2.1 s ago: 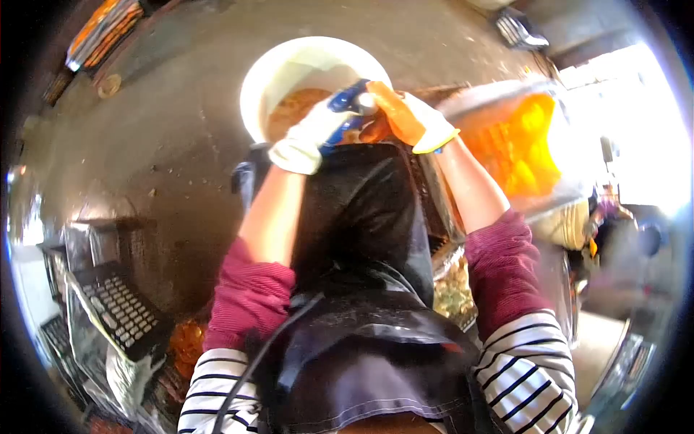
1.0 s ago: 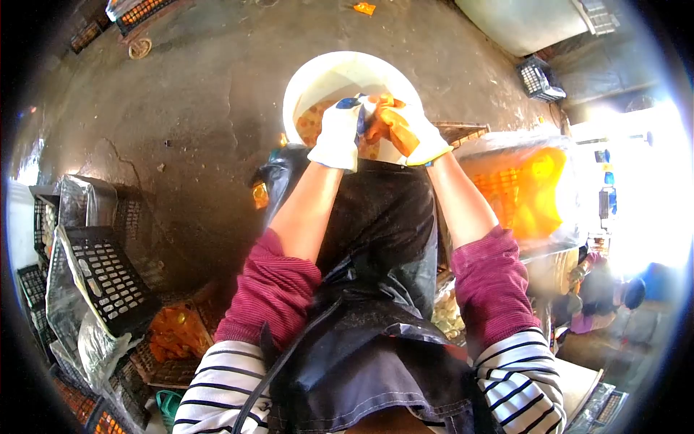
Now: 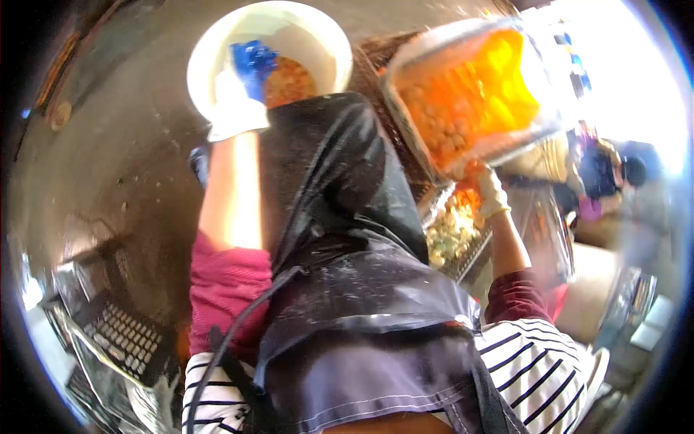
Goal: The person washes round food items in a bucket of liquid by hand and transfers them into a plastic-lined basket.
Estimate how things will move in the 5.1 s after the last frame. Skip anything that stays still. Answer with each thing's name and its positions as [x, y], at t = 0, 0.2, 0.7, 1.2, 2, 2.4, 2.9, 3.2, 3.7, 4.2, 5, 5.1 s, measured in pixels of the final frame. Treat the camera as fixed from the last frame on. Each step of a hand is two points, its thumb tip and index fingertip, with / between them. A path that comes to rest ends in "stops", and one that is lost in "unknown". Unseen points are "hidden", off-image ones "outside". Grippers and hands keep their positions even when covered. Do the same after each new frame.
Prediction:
handful of brown eggs: hidden hidden hidden [429, 127] [292, 43] [275, 52] [273, 46] [276, 53] hidden hidden hidden hidden
handful of brown eggs: hidden hidden hidden hidden hidden hidden hidden hidden hidden hidden [401, 79] [368, 53]
left hand: [237, 45]/[261, 45] [241, 51]/[260, 48] [257, 56]/[269, 56] [257, 51]/[276, 51] [283, 40]/[288, 35] [255, 48]/[269, 45] [256, 46]/[276, 45] [227, 49]/[259, 41] [241, 47]/[270, 46] [269, 48]/[285, 53] [275, 48]/[287, 51] [284, 48]/[293, 50]
right hand: [464, 170]/[462, 167] [481, 189]/[482, 189] [433, 135]/[434, 131] [434, 137]/[432, 129] [290, 50]/[286, 46] [280, 51]/[272, 47] [272, 46]/[266, 46] [282, 54]/[277, 50] [479, 164]/[468, 159] [447, 141]/[447, 137] [406, 72]/[399, 68] [365, 52]/[359, 46]

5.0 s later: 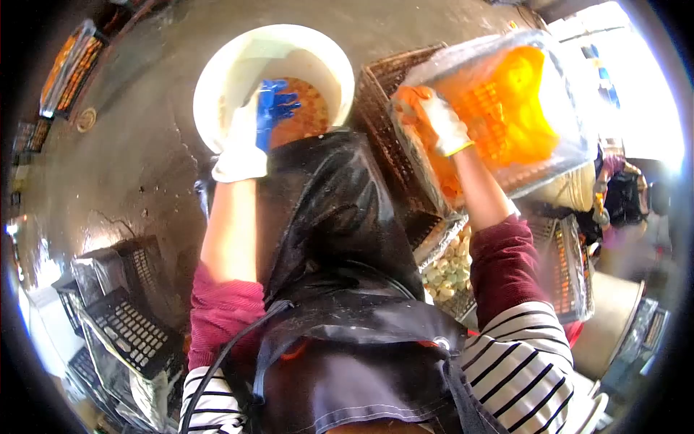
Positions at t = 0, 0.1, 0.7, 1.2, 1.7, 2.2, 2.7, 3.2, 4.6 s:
handful of brown eggs: [407, 109] [366, 83] [267, 83] [270, 78] [254, 79] [373, 68] hidden hidden hidden
left hand: [265, 84]/[281, 84] [273, 85]/[286, 84] [248, 84]/[266, 85] [255, 80]/[269, 74] [245, 84]/[258, 78] [238, 93]/[249, 93] [239, 84]/[252, 74] [255, 83]/[272, 82] [258, 83]/[273, 79]
right hand: [411, 100]/[405, 95] [362, 82]/[357, 74] [270, 83]/[263, 75] [271, 84]/[264, 82] [257, 66]/[250, 48] [368, 64]/[359, 52] [496, 208]/[500, 205] [433, 140]/[433, 130] [276, 85]/[272, 81]

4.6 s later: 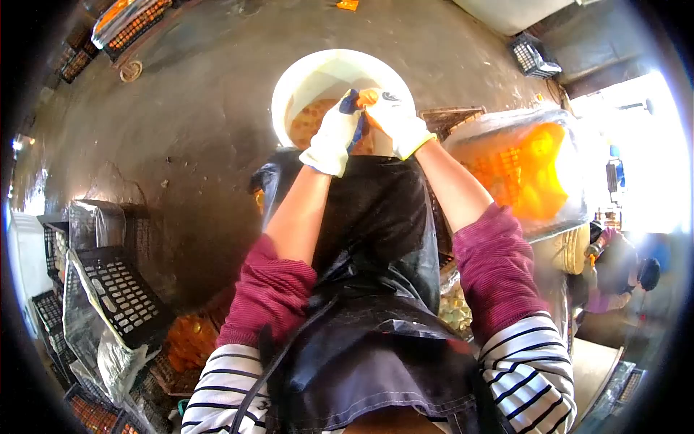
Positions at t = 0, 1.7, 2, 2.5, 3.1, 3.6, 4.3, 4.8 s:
handful of brown eggs: hidden hidden hidden hidden [432, 119] [364, 98] [352, 92] [392, 101]
left hand: [357, 98]/[366, 100] [347, 96]/[352, 96] [351, 102]/[360, 101] [360, 106]/[365, 110] [377, 111]/[384, 114] [360, 107]/[368, 110] [339, 89]/[354, 90] [348, 92]/[364, 105]
right hand: [364, 105]/[358, 101] [493, 259]/[494, 250] [487, 237]/[487, 235] [463, 220]/[462, 214] [436, 121]/[427, 116] [367, 104]/[361, 98] [358, 96]/[349, 91] [391, 99]/[391, 103]

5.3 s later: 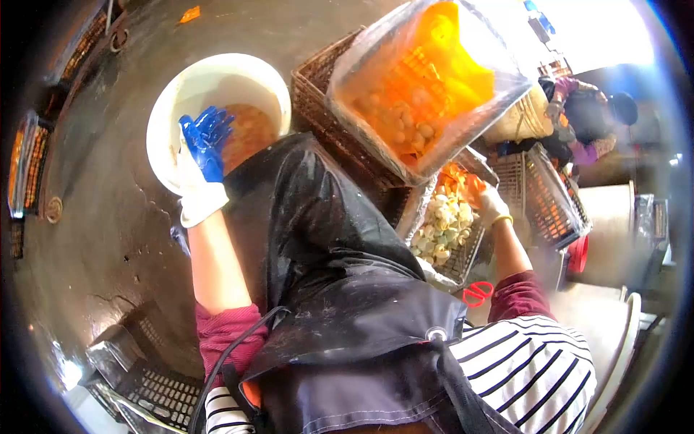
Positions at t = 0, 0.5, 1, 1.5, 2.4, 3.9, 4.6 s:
handful of brown eggs: hidden hidden [388, 123] [281, 85] [220, 115] [253, 105] hidden
left hand: [186, 120]/[216, 111] [204, 115]/[222, 113] [218, 113]/[231, 112] [213, 120]/[228, 118] [211, 127]/[210, 120] [174, 128]/[194, 115] [207, 113]/[227, 107]
right hand: [473, 186]/[474, 183] [409, 132]/[409, 128] [403, 130]/[393, 119] [277, 87]/[277, 72] [228, 111]/[226, 114] [257, 89]/[247, 96] [433, 150]/[430, 148]

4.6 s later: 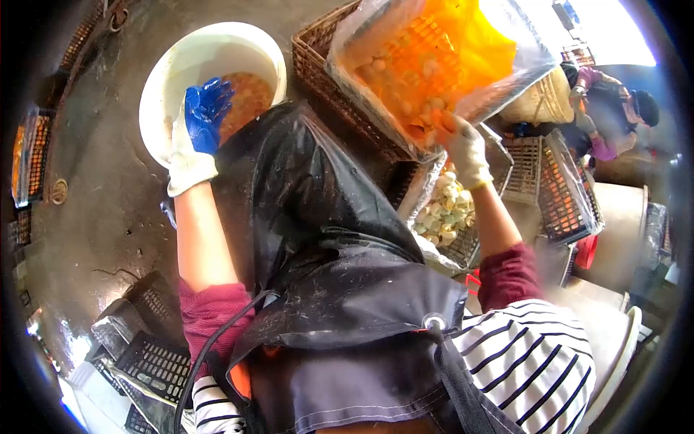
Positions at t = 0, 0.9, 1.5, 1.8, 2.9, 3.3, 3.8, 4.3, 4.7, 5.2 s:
handful of brown eggs: hidden [307, 59] [196, 95] [204, 92] hidden hidden hidden hidden hidden hidden
handful of brown eggs: hidden hidden hidden hidden hidden hidden hidden [236, 83] [212, 89] [188, 91]
left hand: [191, 86]/[215, 79] [228, 87]/[227, 75] [182, 102]/[193, 94] [182, 99]/[191, 89] [183, 91]/[209, 84] [195, 97]/[215, 90] [205, 91]/[222, 86] [204, 82]/[218, 71] [194, 91]/[198, 83] [172, 95]/[177, 84]
right hand: [442, 125]/[439, 123] [308, 53]/[299, 52] [199, 101]/[207, 92] [208, 91]/[205, 90] [477, 169]/[477, 165] [406, 100]/[399, 92] [416, 115]/[413, 104] [241, 75]/[240, 75] [212, 92]/[210, 85] [184, 88]/[180, 88]

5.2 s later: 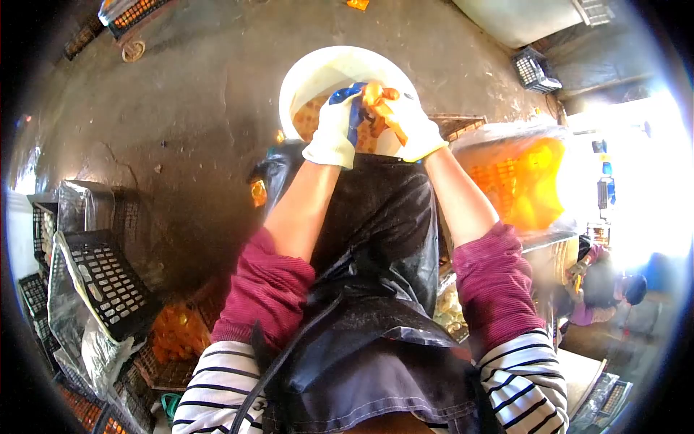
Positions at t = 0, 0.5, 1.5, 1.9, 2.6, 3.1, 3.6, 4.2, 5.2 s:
handful of brown eggs: hidden hidden hidden hidden [401, 107] [368, 100] [368, 101] [364, 100] [486, 176]
left hand: [360, 90]/[365, 85] [342, 72]/[369, 85] [361, 92]/[373, 103] [372, 101]/[379, 108] [370, 105]/[373, 100] [365, 105]/[365, 101] [363, 98]/[370, 98] [355, 93]/[373, 96] [338, 83]/[358, 93]
right hand: [379, 96]/[369, 91] [371, 96]/[366, 93] [468, 224]/[465, 217] [461, 226]/[458, 219] [397, 113]/[396, 99] [370, 102]/[367, 101] [371, 100]/[365, 96] [366, 100]/[357, 97] [486, 212]/[490, 183]

